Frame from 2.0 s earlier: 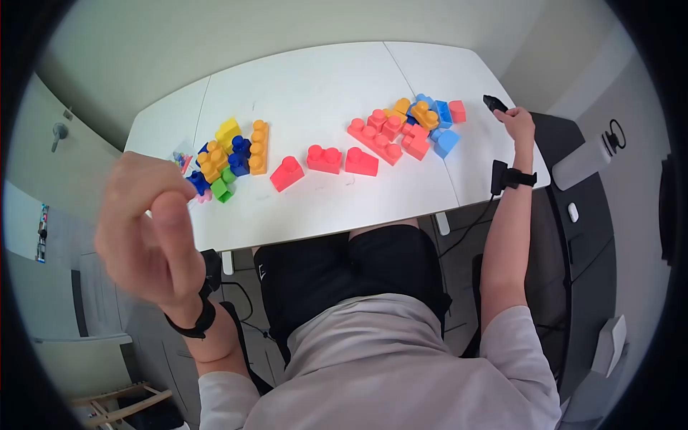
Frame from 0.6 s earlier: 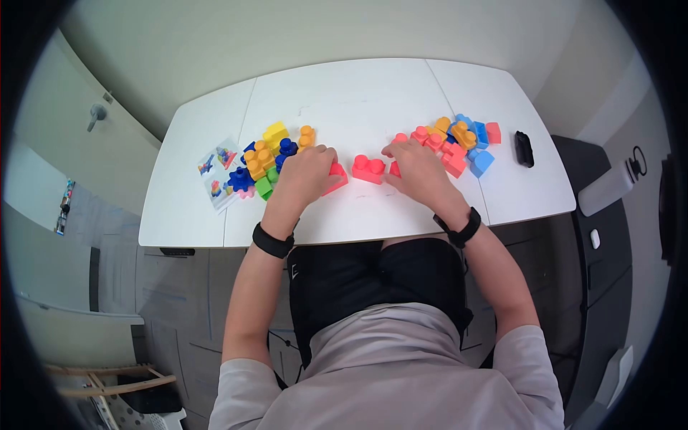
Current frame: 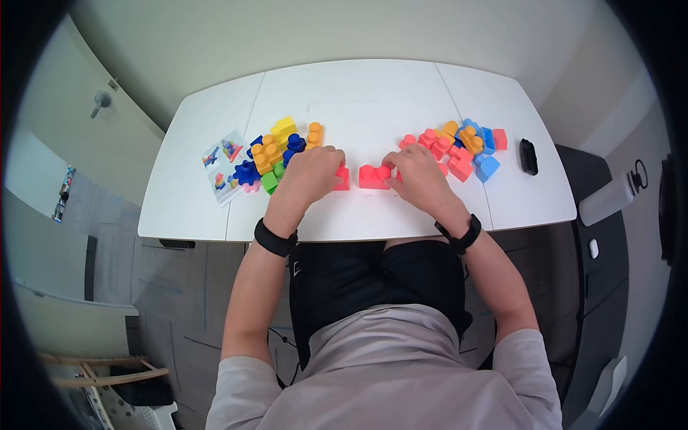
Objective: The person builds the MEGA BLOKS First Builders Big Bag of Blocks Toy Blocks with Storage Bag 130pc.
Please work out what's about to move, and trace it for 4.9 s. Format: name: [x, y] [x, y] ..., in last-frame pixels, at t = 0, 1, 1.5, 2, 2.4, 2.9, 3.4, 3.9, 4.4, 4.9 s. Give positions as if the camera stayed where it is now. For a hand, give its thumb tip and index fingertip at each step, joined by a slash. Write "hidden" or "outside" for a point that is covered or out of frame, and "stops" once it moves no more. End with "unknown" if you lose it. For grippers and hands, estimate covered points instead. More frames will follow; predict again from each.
red sloped block: [341, 180] [344, 185] [344, 185] [336, 195] stops
red two-stud block: [374, 177] [369, 193] stops
red sloped block: hidden [407, 177] [401, 182] [401, 191] stops
long red four-stud block: [407, 142] [407, 142] [407, 142] [407, 142] [420, 160] [412, 151] [369, 172] [371, 180] stops
left hand: [335, 174]/[335, 163] [339, 183]/[340, 167] [336, 181]/[339, 169] [329, 178]/[335, 163] [317, 166]/[317, 154] [317, 166]/[316, 154] [343, 168]/[341, 152] [337, 180]/[336, 168] [269, 146]/[268, 139] [305, 159]/[296, 156]
right hand: [391, 175]/[389, 163] [420, 175]/[416, 160] [415, 179]/[408, 167] [439, 163]/[439, 147] [439, 174]/[446, 158] [439, 163]/[442, 148] [404, 173]/[401, 159] [400, 180]/[396, 167] stops

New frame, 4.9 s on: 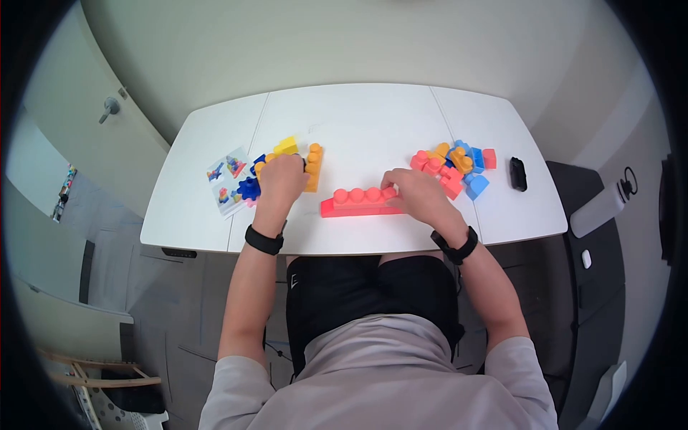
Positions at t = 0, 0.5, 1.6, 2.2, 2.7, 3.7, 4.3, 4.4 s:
long orange four-stud block: [313, 168] [313, 168] [360, 178] stops
red single-stud block: [451, 189] [451, 189] [451, 189] [429, 186] [373, 161] [380, 168] stops
red single-stud block: [451, 175] [451, 175] [451, 175] [451, 175] [444, 174] [430, 173] [367, 158] [369, 162]
left hand: [305, 175]/[297, 171] [311, 177]/[296, 174] [335, 176]/[333, 163] [334, 177]/[333, 164] [334, 173]/[338, 165] [332, 170]/[335, 160] [336, 171]/[339, 164] [338, 172]/[342, 165]
right hand: [393, 197]/[389, 186] [442, 181]/[448, 170] [447, 174]/[449, 170] [435, 188]/[435, 170] [389, 164]/[385, 148] [441, 164]/[440, 154] [377, 156]/[368, 146] [377, 159]/[369, 150]

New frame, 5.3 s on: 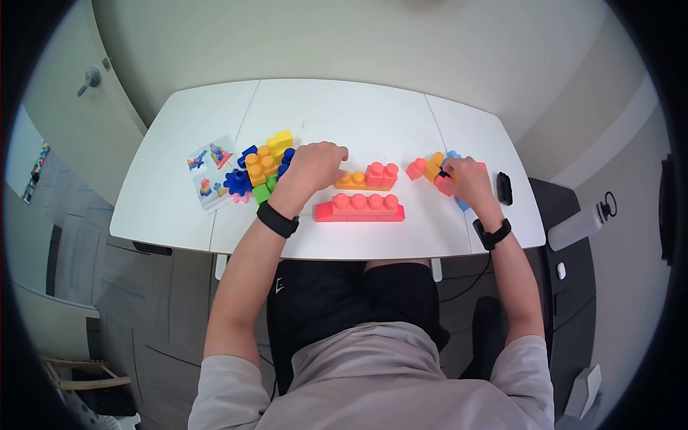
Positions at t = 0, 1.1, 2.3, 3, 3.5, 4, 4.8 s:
red single-stud block: [443, 185] [419, 171] [362, 172] [366, 172] [369, 172] [362, 179] [361, 184]
red single-stud block: [416, 169] hidden [415, 169] [352, 166] [352, 176] [346, 180] [345, 180]
left hand: [341, 171]/[340, 157] [407, 178]/[410, 153] [358, 170]/[362, 160] [324, 128]/[326, 110] [314, 126]/[317, 111] [305, 117]/[307, 104] [337, 201]/[348, 176]
right hand: [449, 180]/[449, 168] [422, 184]/[433, 163] [421, 163]/[423, 154] [361, 165]/[353, 153] [360, 173]/[352, 152] [386, 183]/[381, 167] [393, 212]/[383, 175]

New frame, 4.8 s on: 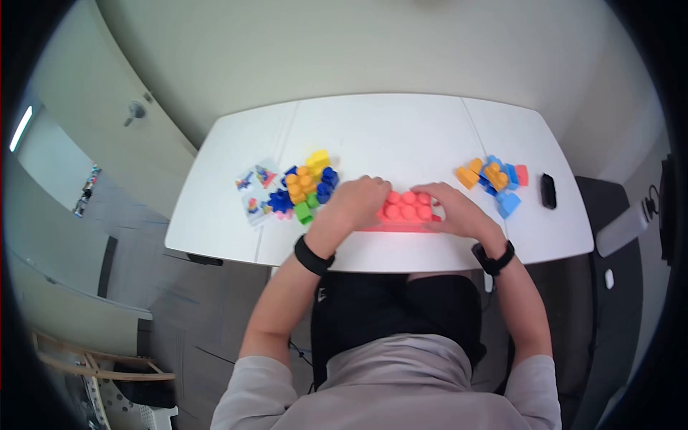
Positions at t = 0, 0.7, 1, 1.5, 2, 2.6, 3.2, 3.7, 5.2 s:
orange two-stud block: [306, 180] [304, 174] [307, 172] [408, 199] stops
orange two-stud block: [295, 188] [295, 188] [295, 188] [295, 188] [295, 188] [298, 188] [390, 197] [391, 204] [391, 204]
orange two-stud block: [496, 175] [496, 175] [496, 175] [496, 175] [496, 175] [496, 175] [496, 175] [496, 175] [399, 184]
left hand: [373, 215]/[382, 191] [307, 189]/[302, 159] [309, 182]/[301, 156] [406, 210]/[414, 181] [388, 203]/[398, 172] [296, 196]/[289, 169] [385, 203]/[393, 179] [385, 206]/[394, 180] [309, 164]/[311, 139]
right hand: [427, 224]/[415, 188] [425, 221]/[414, 189] [426, 221]/[414, 188] [425, 222]/[419, 178] [424, 222]/[419, 179] [424, 223]/[417, 179] [423, 222]/[416, 177] [429, 214]/[425, 171] [412, 184]/[408, 171]

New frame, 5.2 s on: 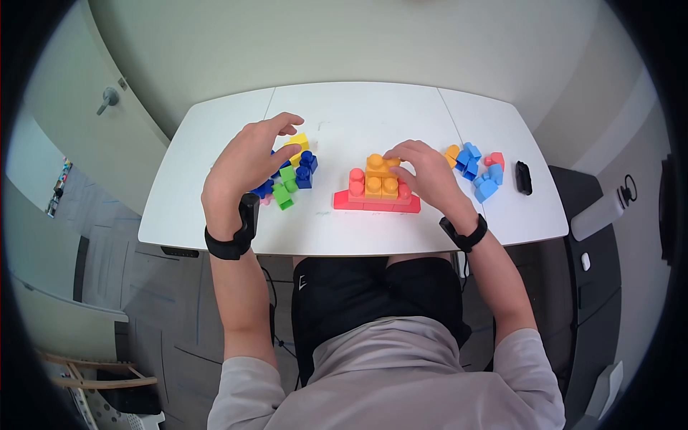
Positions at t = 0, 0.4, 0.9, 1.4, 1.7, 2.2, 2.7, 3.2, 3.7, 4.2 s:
dark blue single-stud block: [303, 177] [303, 177] [305, 179] [312, 166] [363, 174] [366, 183] [339, 173] [319, 182] [309, 190] [310, 191]
left hand: [295, 144]/[296, 120] [296, 147]/[298, 124] [301, 173]/[291, 160] [305, 167]/[298, 154] [344, 178]/[354, 157] [348, 189]/[362, 166] [323, 175]/[333, 158] [307, 180]/[316, 166] [298, 191]/[308, 175] [298, 178]/[301, 160]
right hand: [396, 166]/[391, 153] [397, 170]/[390, 157] [459, 146]/[458, 135] [449, 161]/[448, 151] [410, 188]/[403, 160] [384, 200]/[379, 164] [422, 176]/[421, 160] [420, 181]/[420, 164] [422, 185]/[421, 167] [481, 151]/[482, 140]

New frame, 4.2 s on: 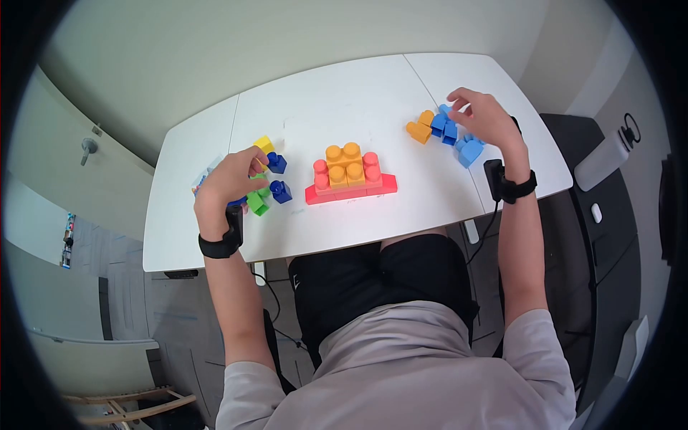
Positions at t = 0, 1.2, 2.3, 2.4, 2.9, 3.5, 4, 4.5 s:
orange single-stud block: [418, 131] [418, 131] [418, 131] [418, 131] [411, 136] [406, 144] [367, 151] [365, 154]
left hand: [263, 183]/[262, 164] [234, 167]/[236, 154] [235, 165]/[235, 151] [235, 166]/[235, 151] [239, 167]/[238, 151] stops
right hand: [452, 112]/[451, 100] [476, 108]/[476, 97] [467, 116]/[468, 106] [453, 120]/[454, 110] [424, 146]/[423, 136] [410, 148]/[406, 131] [373, 158]/[369, 137] [399, 113]/[402, 100]

